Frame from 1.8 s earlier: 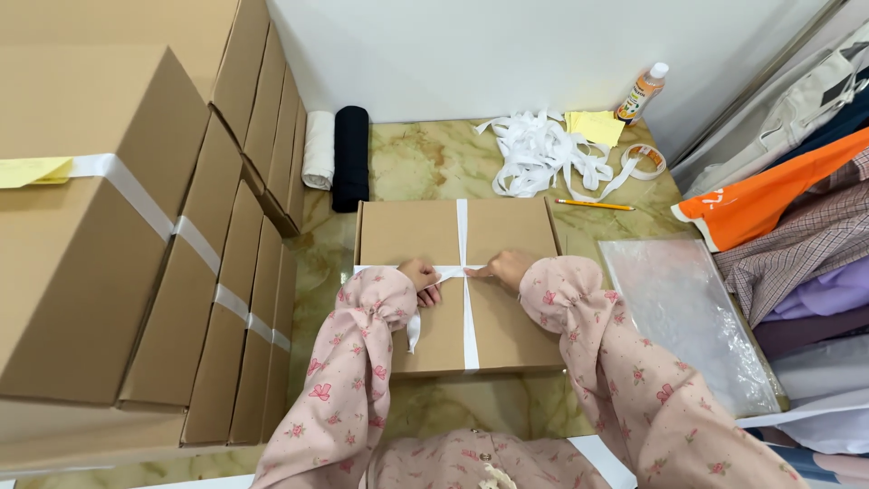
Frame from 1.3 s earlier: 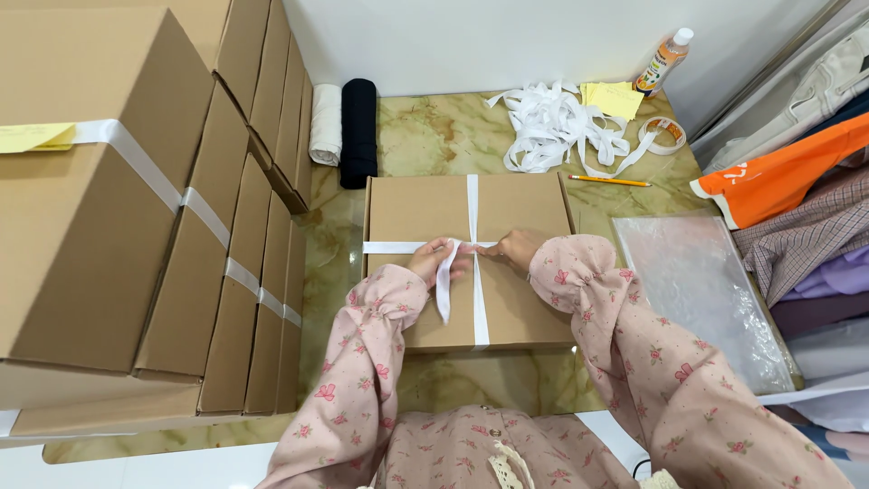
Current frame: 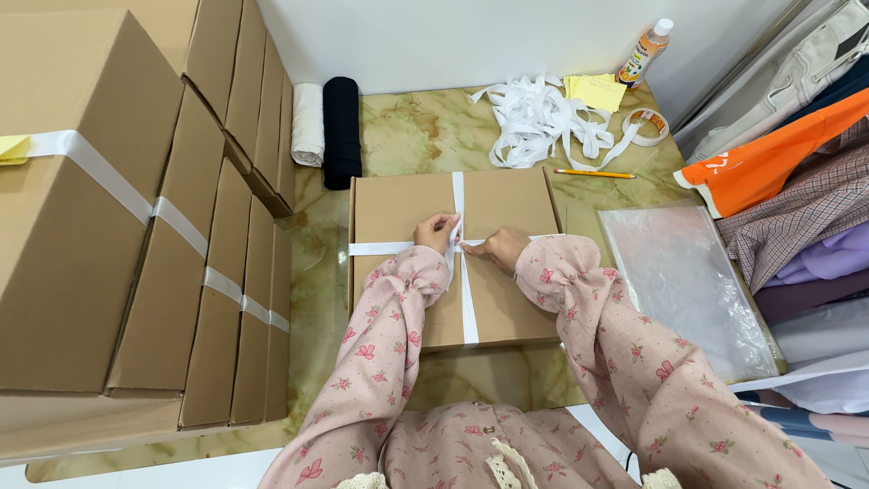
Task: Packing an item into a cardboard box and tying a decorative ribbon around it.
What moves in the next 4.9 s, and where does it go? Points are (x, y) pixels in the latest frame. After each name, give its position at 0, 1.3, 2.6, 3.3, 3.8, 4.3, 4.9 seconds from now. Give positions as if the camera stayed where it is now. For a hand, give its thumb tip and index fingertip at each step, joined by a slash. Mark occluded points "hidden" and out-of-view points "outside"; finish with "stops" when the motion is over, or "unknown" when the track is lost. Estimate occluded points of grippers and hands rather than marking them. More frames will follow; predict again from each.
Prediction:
left hand: (462, 215)/(460, 216) (466, 228)/(472, 219) (456, 236)/(458, 228) (456, 247)/(466, 244) (461, 240)/(461, 236) (463, 245)/(453, 225) (460, 250)/(457, 230)
right hand: (489, 253)/(462, 253) (498, 240)/(488, 223) (472, 229)/(470, 223) (479, 219)/(474, 215) (471, 237)/(477, 220) (458, 240)/(447, 232) (458, 232)/(455, 235)

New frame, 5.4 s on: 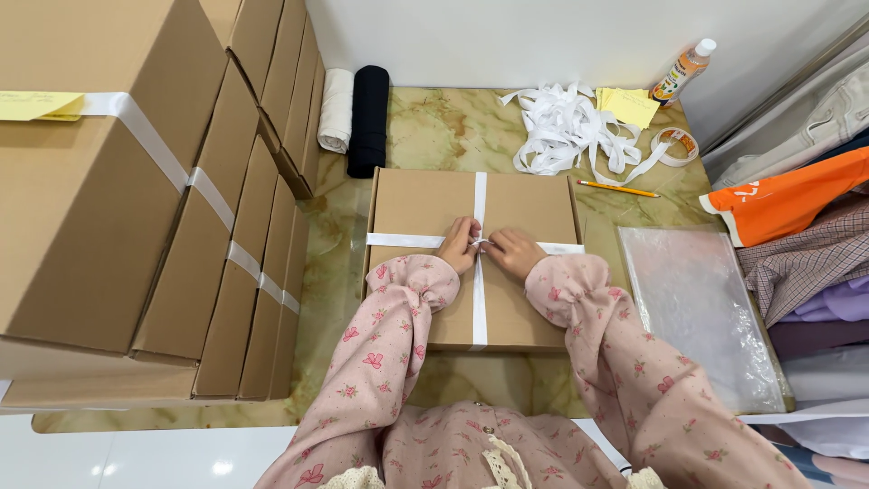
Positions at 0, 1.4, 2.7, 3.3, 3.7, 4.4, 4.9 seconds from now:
left hand: (475, 245)/(480, 227) (472, 231)/(476, 233) (454, 238)/(443, 222) (465, 261)/(464, 260) (455, 261)/(453, 263) (444, 264)/(443, 264) (429, 263)/(430, 262)
right hand: (485, 247)/(486, 246) (495, 247)/(485, 245) (510, 236)/(503, 227) (482, 249)/(480, 241) (475, 249)/(472, 248) (471, 255)/(474, 251) (470, 248)/(473, 246)

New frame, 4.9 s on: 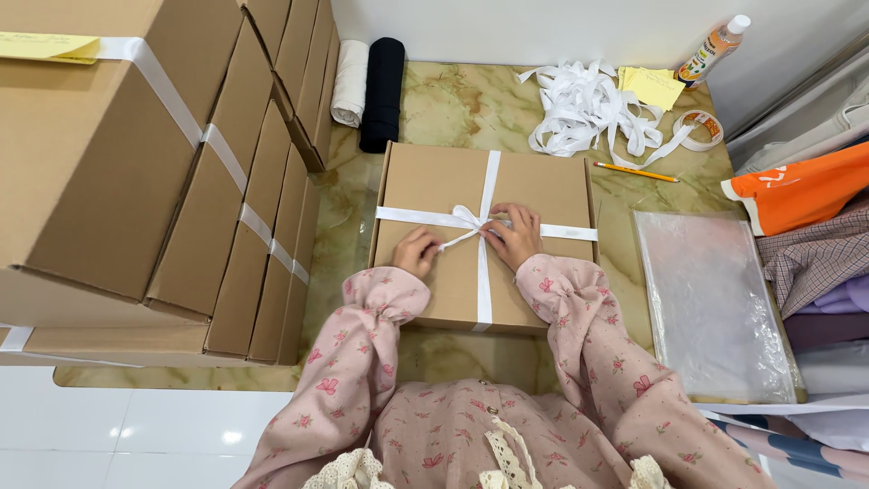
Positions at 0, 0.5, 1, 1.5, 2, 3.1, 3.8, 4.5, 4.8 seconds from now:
yellow pencil: (637, 171) (637, 171) (637, 171) (637, 171) (637, 171) (637, 171) (637, 171) (620, 162) (649, 156)
left hand: (440, 245)/(441, 244) (442, 200)/(447, 193) (466, 190)/(456, 186) (457, 207)/(449, 209) (448, 210)/(441, 216) (481, 191)/(474, 185) (570, 182)/(565, 170) (580, 157)/(576, 138) (577, 133)/(570, 130)
right hand: (483, 231)/(486, 229) (527, 234)/(533, 234) (504, 220)/(513, 223) (512, 215)/(520, 218) (521, 217)/(530, 220) (516, 260)/(523, 255) (650, 208)/(648, 212) (647, 181)/(649, 164) (674, 162)/(675, 155)

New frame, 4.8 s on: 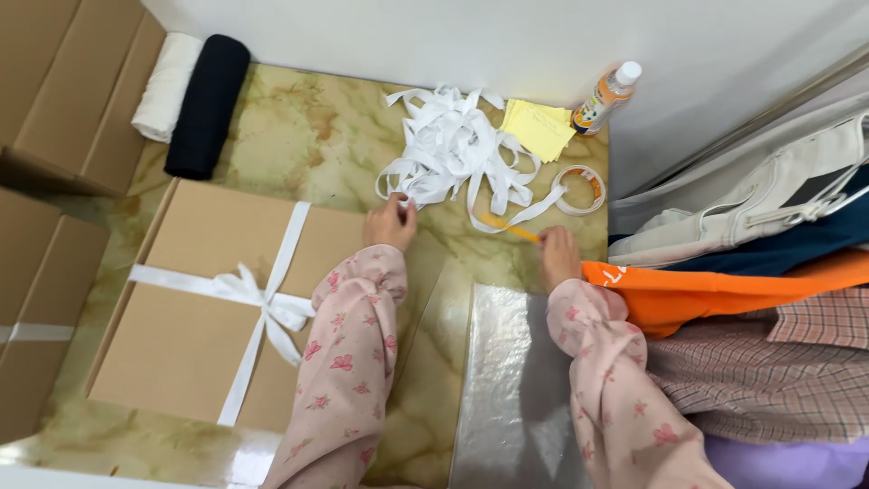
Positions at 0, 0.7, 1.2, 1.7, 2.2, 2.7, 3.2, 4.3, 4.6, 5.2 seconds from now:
yellow pencil: (516, 231) (577, 110) (568, 105) (623, 138) (581, 242) (596, 201) (584, 154) (599, 187) (583, 286) (348, 439)
yellow note with handwriting: hidden (538, 128) (542, 124) (570, 147) (517, 258) (433, 226) (431, 207) (435, 210) (403, 248) (288, 347)
second yellow note: hidden hidden hidden hidden (550, 172) (550, 172) (544, 160) (534, 134) stops
left hand: (414, 205)/(407, 200) (403, 200)/(403, 209) (405, 202)/(404, 209) (410, 200)/(405, 207) (484, 240)/(473, 228) (409, 215)/(407, 221) (405, 210)/(405, 219) (401, 207)/(403, 218) (359, 236)/(368, 246) (251, 331)/(256, 345)
right hand: (540, 243)/(542, 236) (548, 151)/(568, 152) (546, 146)/(562, 147) (582, 163)/(595, 185) (533, 268)/(554, 290) (588, 218)/(559, 234) (577, 163)/(552, 166) (579, 219)/(543, 223) (571, 279)/(521, 284) (333, 383)/(338, 383)

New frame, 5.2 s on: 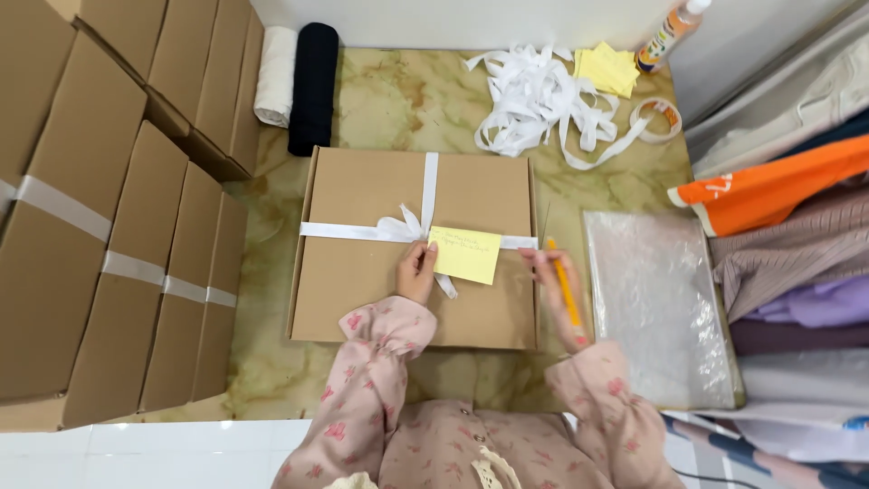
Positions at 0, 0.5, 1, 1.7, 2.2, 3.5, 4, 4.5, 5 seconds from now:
yellow pencil: (566, 292) (514, 297) (511, 299) (524, 297) (519, 312) (528, 304) (550, 307) (542, 311) (539, 319)
yellow note with handwriting: (464, 254) (482, 273) (479, 276) (493, 275) (482, 245) (491, 283) (490, 273) (483, 289) (479, 286)
left hand: (433, 243)/(436, 257) (458, 264)/(453, 271) (452, 266)/(449, 258) (440, 274)/(448, 264) (459, 273)/(456, 272) (463, 290)/(463, 267) (467, 272)/(456, 243) (480, 297)/(480, 268) (479, 299)/(476, 267)
right hand: (543, 252)/(540, 257) (498, 272)/(515, 278) (497, 275)/(509, 281) (515, 277)/(526, 284) (504, 277)/(516, 287) (511, 281)/(532, 285) (516, 275)/(547, 282) (504, 273)/(535, 283) (501, 284)/(532, 291)

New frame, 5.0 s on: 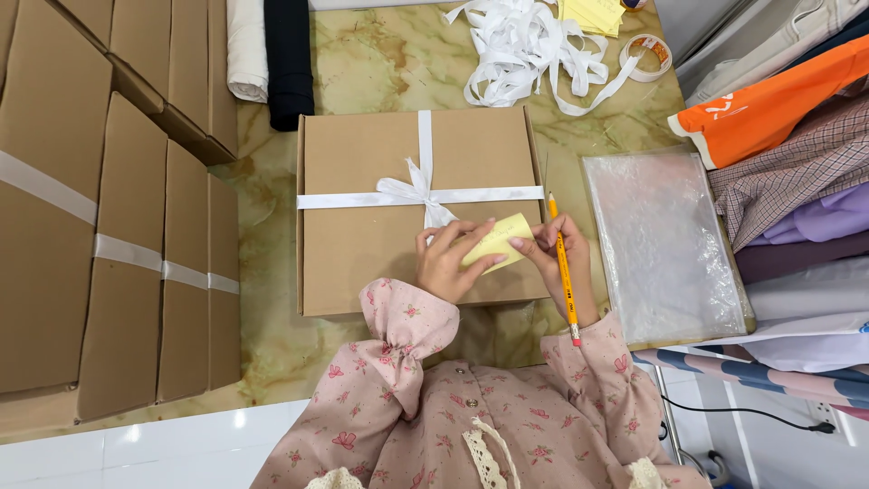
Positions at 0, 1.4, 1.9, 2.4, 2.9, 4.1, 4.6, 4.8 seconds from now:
left hand: (499, 257)/(493, 223) (471, 229)/(458, 217) (469, 228)/(465, 239) (480, 238)/(479, 241) (474, 236)/(450, 238) (469, 236)/(464, 228) (471, 240)/(468, 234) (472, 236)/(470, 231)
right hand: (520, 239)/(553, 243) (533, 227)/(567, 234) (543, 225)/(567, 236) (538, 228)/(562, 238) (540, 227)/(581, 243) (516, 228)/(549, 242) stops

